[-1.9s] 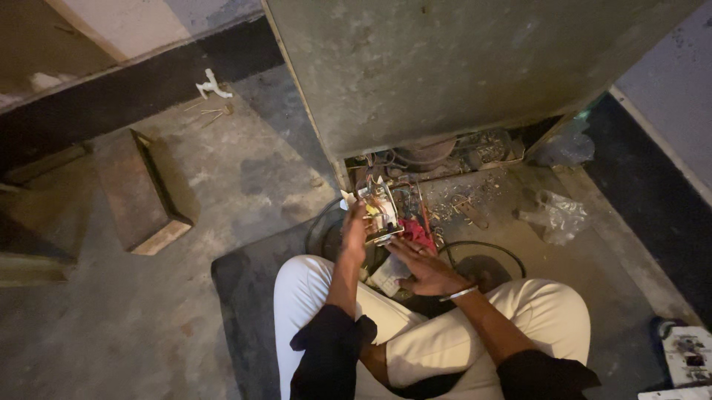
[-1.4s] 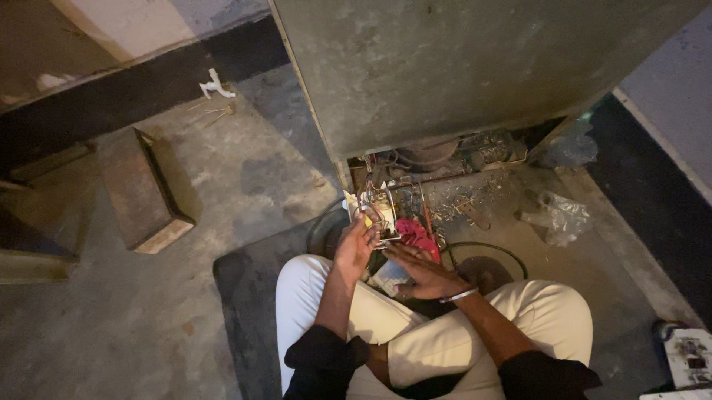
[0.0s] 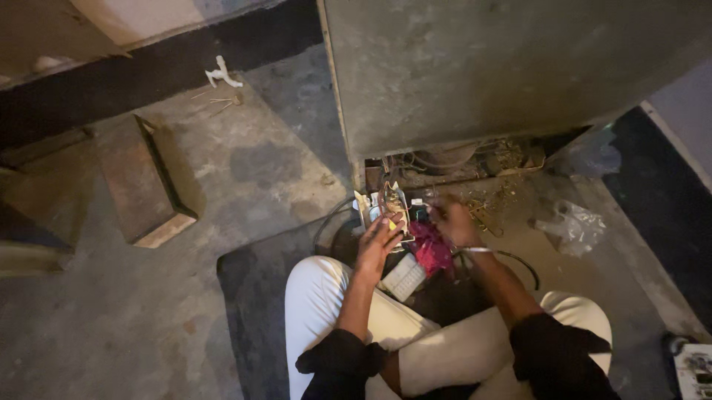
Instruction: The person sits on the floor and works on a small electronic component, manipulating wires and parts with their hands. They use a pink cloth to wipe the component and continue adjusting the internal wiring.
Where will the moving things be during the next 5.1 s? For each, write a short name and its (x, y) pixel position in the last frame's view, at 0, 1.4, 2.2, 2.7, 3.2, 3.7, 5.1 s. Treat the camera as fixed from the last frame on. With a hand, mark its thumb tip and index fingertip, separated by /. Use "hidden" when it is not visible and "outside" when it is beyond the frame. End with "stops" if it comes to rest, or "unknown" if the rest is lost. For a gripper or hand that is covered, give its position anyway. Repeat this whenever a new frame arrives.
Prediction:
thin wires with connectors: (392, 213) (400, 222) (401, 223) (401, 223) (401, 223) (402, 223) (414, 217)
left hand: (384, 222)/(391, 214) (391, 227)/(392, 215) (394, 227)/(394, 216) (398, 228)/(397, 216) (399, 228)/(397, 218) (401, 229)/(398, 217) (409, 242)/(386, 211)
right hand: (431, 211)/(431, 204) (419, 234)/(414, 234) (417, 234)/(412, 237) (417, 235)/(410, 236) (416, 236)/(412, 238) (416, 235)/(412, 237) (432, 227)/(437, 213)

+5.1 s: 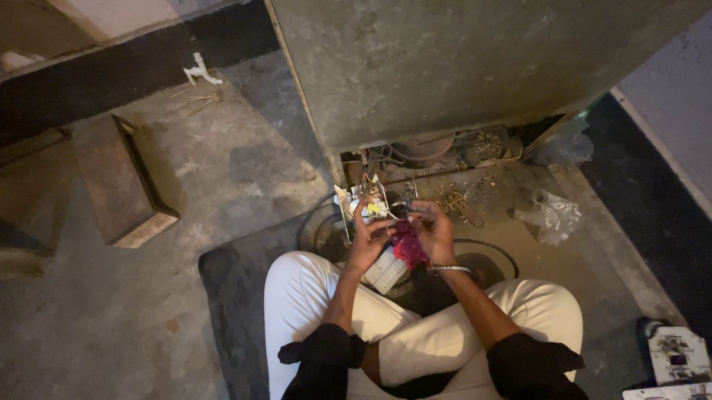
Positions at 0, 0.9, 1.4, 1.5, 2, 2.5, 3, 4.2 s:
left hand: (388, 234)/(366, 204) (381, 236)/(380, 211) (394, 233)/(386, 217) (395, 234)/(387, 216) (394, 233)/(388, 221) (390, 236)/(386, 229) stops
right hand: (410, 218)/(414, 204) (394, 236)/(389, 222) (396, 226)/(397, 219) (396, 223)/(396, 217) (403, 220)/(398, 217) (401, 223)/(404, 223) (399, 222)/(394, 213) (400, 224)/(396, 220)

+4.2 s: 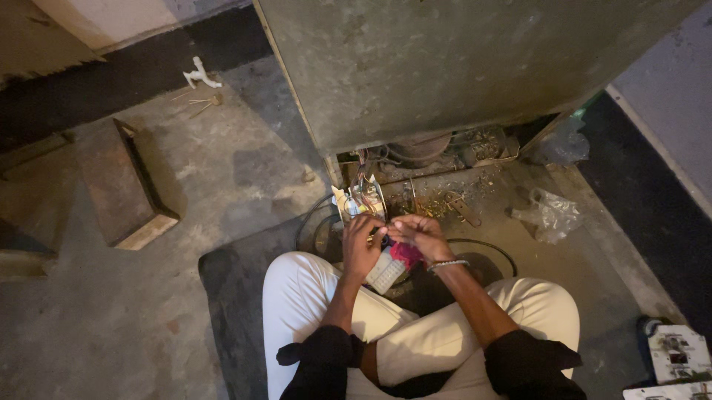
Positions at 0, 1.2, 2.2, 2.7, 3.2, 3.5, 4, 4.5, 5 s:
thin wires with connectors: (385, 221) (385, 221) (386, 224) (387, 222) (379, 214) (371, 206) (381, 217) stops
right hand: (398, 225)/(394, 221) (394, 226)/(396, 222) (402, 220)/(398, 220) (403, 221)/(398, 223) (395, 209)/(389, 198) (380, 207)/(375, 198) (395, 219)/(394, 216) (398, 230)/(394, 225) (394, 227)/(391, 225)

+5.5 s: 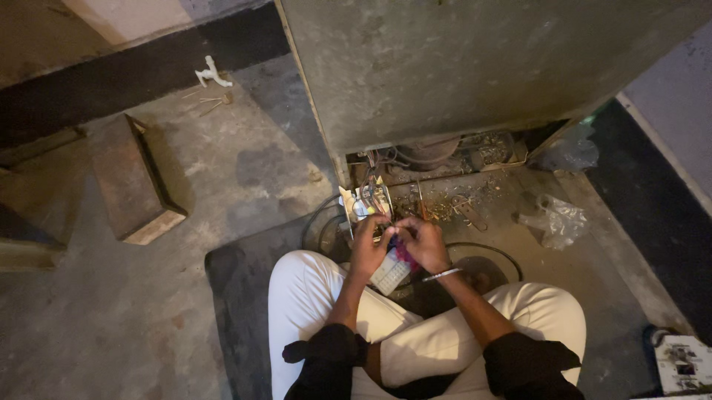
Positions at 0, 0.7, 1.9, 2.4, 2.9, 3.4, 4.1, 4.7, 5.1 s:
left hand: (393, 229)/(385, 222) (390, 227)/(382, 216) (370, 219)/(374, 217) (377, 220)/(380, 214) (378, 221)/(378, 213) (374, 220)/(376, 215) (374, 223)/(375, 213) (383, 228)/(382, 225) (388, 227)/(384, 225)
right hand: (399, 229)/(396, 226) (398, 229)/(397, 228) (418, 212)/(413, 211) (397, 221)/(395, 219) (402, 219)/(398, 220) (405, 216)/(401, 216) (406, 214)/(401, 214) (404, 216)/(399, 216) (399, 223)/(396, 219)

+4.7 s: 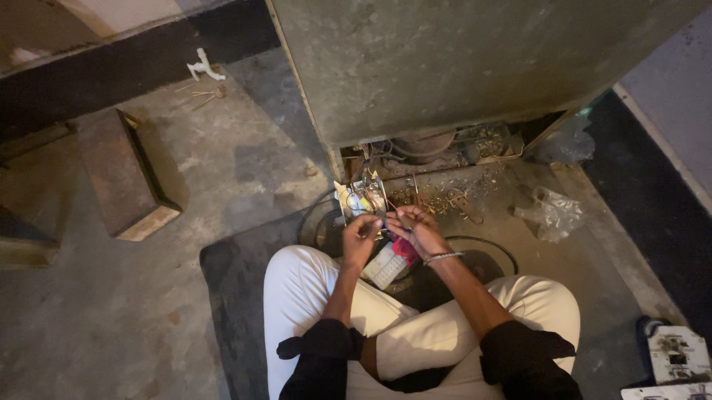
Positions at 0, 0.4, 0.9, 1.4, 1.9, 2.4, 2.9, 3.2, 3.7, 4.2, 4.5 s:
right hand: (400, 211)/(396, 210) (395, 218)/(393, 214) (395, 219)/(392, 213) (393, 220)/(389, 214) (392, 219)/(387, 218) (390, 221)/(387, 218) (394, 217)/(391, 217) (391, 219)/(387, 218) stops

